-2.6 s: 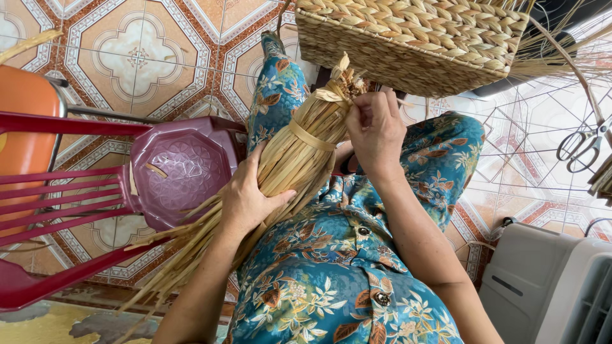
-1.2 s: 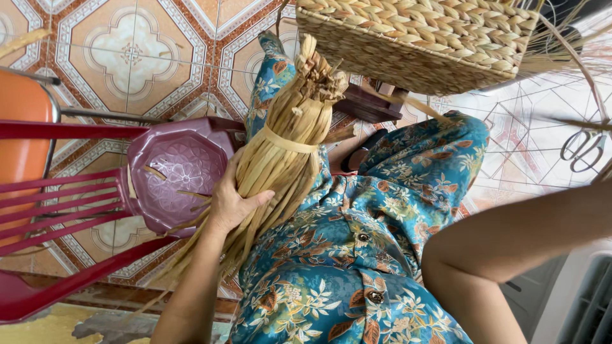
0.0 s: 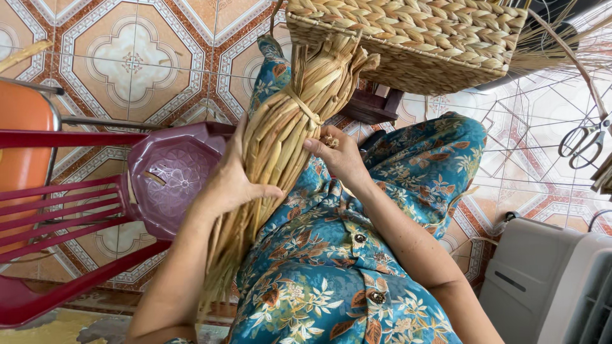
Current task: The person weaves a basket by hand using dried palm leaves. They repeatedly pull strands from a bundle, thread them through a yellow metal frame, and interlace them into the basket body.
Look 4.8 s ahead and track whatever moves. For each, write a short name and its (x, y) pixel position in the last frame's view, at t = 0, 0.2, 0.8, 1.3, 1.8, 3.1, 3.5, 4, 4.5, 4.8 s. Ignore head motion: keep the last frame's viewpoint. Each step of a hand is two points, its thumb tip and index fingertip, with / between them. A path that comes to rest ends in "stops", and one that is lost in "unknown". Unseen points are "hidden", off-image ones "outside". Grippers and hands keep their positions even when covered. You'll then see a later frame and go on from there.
large bundle of dried palm leaves: (273, 148) (278, 144) (271, 147) (271, 142) (264, 144) (144, 164) (129, 170) (154, 168) stops
red plastic chair with purple seat: (126, 194) (126, 194) (126, 194) (126, 194) (126, 194) (126, 194) (126, 194) (122, 181) (118, 153) (121, 138)
curled dried leaf strip: (304, 107) (302, 109) (297, 109) (395, 81) hidden (256, 175) (261, 173) (295, 186) (321, 203) (333, 207)
left hand: (285, 199)/(240, 113) (287, 189)/(240, 119) (279, 184)/(246, 131) (270, 179)/(245, 137) (268, 182)/(242, 139) (186, 175)/(126, 157) (134, 194)/(114, 193) (113, 237)/(126, 248) (90, 210)/(104, 220) (95, 193)/(100, 203)
right hand: (306, 144)/(311, 136) (305, 141)/(314, 139) (320, 108)/(332, 104) (479, 80)/(475, 93) unknown

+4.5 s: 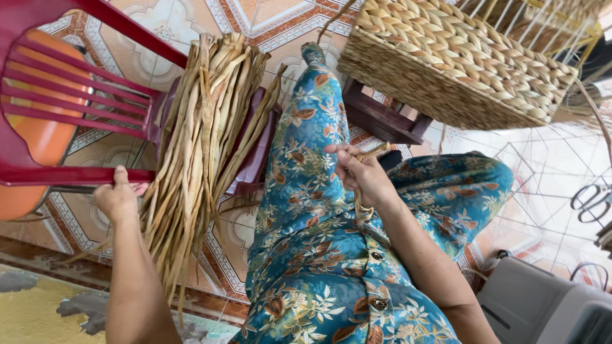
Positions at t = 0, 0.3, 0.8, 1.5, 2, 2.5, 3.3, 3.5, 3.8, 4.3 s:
red plastic chair with purple seat: (153, 115) (162, 101) (171, 96) stops
curled dried leaf strip: (360, 205) (371, 213) (367, 198) (310, 149) (292, 163) (102, 58) (188, 69) stops
long dried leaf strand: hidden hidden hidden hidden hidden (459, 218) (411, 162) (407, 167) (386, 178) (371, 169)
left hand: (119, 165)/(128, 177) (130, 149)/(130, 160) (370, 224)/(363, 165) (215, 169)/(225, 151) (303, 172)/(300, 146) (108, 80)/(106, 76) (407, 173)/(413, 168) (402, 181)/(406, 187) (358, 193)/(359, 202) (297, 149)/(305, 112)
right hand: (341, 152)/(328, 151) (369, 155)/(351, 156) (391, 152)/(369, 151) (523, 107)/(494, 124) (349, 134)/(335, 137) (576, 165)/(548, 160) (473, 151)/(471, 140) (488, 159)/(486, 150) (511, 158)/(510, 151) (524, 167)/(524, 157)

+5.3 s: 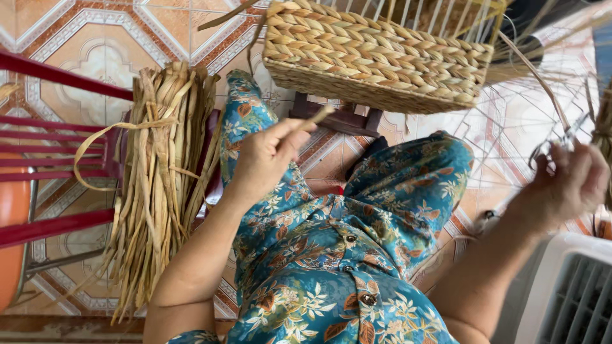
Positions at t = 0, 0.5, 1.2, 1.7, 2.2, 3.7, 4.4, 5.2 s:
half-woven basket on yellow metal frame: (376, 55) (376, 55) (376, 55) (376, 55) (380, 73) (384, 133) (390, 124) (395, 119)
long dried leaf strand: (311, 121) (254, 147) hidden hidden (253, 53) (275, 145) (263, 163) (263, 163)
left hand: (307, 137)/(313, 127) (244, 158)/(244, 158) (206, 263)/(203, 261) (211, 187)/(213, 191) (251, 65)/(266, 67) (258, 164)/(255, 157) (238, 116)/(241, 97) (243, 90)/(240, 91)
right hand: (565, 158)/(566, 155) (448, 222)/(445, 217) (441, 225)/(437, 223) (443, 220)/(439, 219) (472, 102)/(481, 86) (475, 158)/(491, 149) (398, 116)/(398, 101) (317, 92)/(318, 83)

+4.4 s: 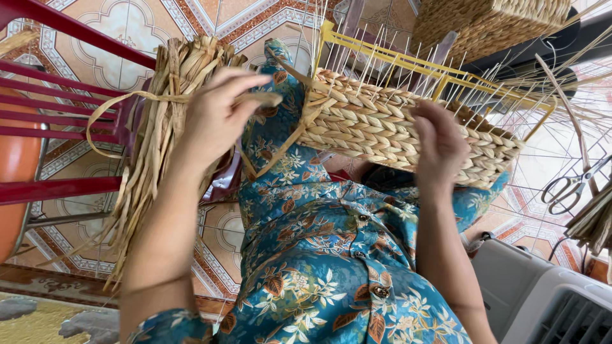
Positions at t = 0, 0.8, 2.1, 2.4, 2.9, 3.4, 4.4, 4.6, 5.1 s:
long dried leaf strand: (277, 155) (277, 155) (277, 155) (239, 138) (315, 90) (267, 43) (317, 34) (331, 29) (351, 37)
left hand: (260, 102)/(265, 82) (269, 75)/(265, 77) (168, 71)/(142, 47) (330, 121)/(314, 99) (321, 97)/(317, 89) (309, 92)/(287, 83) (316, 75)/(327, 67) (317, 78)/(329, 66) (298, 71)/(306, 63)
right hand: (421, 119)/(423, 104) (342, 86)/(343, 77) (342, 83)/(339, 75) (345, 78)/(344, 73) (352, 76)/(346, 72) (326, 87)/(328, 83) (330, 81)/(334, 82) (328, 81)/(330, 84) (380, 95)/(373, 85)

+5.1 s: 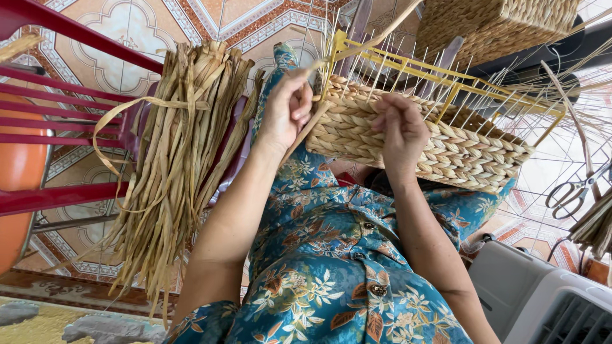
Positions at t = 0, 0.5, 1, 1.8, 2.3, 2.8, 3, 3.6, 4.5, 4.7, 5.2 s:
half-woven basket on yellow metal frame: (423, 129) (426, 132) (425, 133) (407, 134) (405, 129) (405, 132) (408, 130) (416, 134) (419, 132) stops
long dried leaf strand: (359, 48) (331, 56) (290, 93) (237, 65) stops
thin dried leaf strand: hidden hidden hidden hidden (174, 83) (267, 127) (287, 119) (217, 156) (215, 146) (220, 153) (246, 137)
left hand: (304, 81)/(312, 73) (290, 68)/(294, 70) (256, 71)/(263, 77) (144, 69)/(143, 66) (175, 98)/(176, 100) (240, 134)/(248, 131) (279, 127)/(283, 109) (311, 100)/(312, 97) (322, 101)/(310, 95) (321, 131)/(297, 116) (318, 100)/(314, 98)
right hand: (387, 106)/(380, 96) (389, 111)/(383, 104) (387, 113)/(381, 106) (323, 95)/(328, 90) (327, 100)/(324, 87) (304, 121)/(304, 113) (315, 117)/(315, 116) (330, 97)/(336, 88) (334, 97)/(337, 91) stops

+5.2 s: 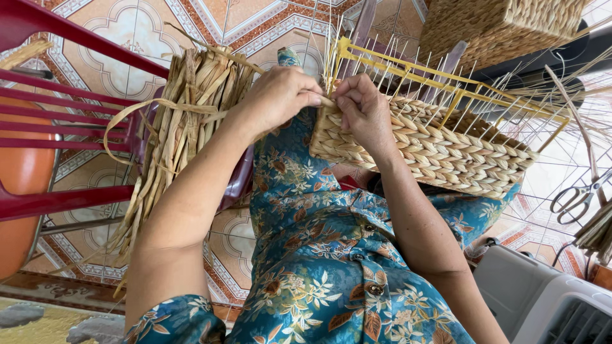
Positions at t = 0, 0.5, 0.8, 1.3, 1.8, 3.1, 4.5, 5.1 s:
half-woven basket on yellow metal frame: (426, 132) (437, 138) (422, 130) (438, 149) (420, 145) (417, 135) (412, 135) (419, 135)
long dried leaf strand: (239, 60) (318, 62) (388, 64) (457, 145) (439, 156) (396, 144) hidden hidden
thin dried leaf strand: (250, 140) (276, 124) (318, 131) (399, 246) (402, 242) hidden (444, 66) (384, 63)
left hand: (322, 102)/(318, 100) (310, 90)/(313, 83) (293, 37)/(294, 30) (355, 131)/(359, 94) (363, 165)/(360, 139) (456, 172)/(460, 167) (495, 163)/(489, 161) (453, 178)/(457, 169)
right hand: (338, 97)/(341, 94) (337, 92)/(346, 89) (453, 101)/(467, 105) (536, 172)/(553, 173) (508, 176)/(520, 165) (506, 159)/(515, 158) (497, 163)/(498, 155) (485, 162)/(494, 162)

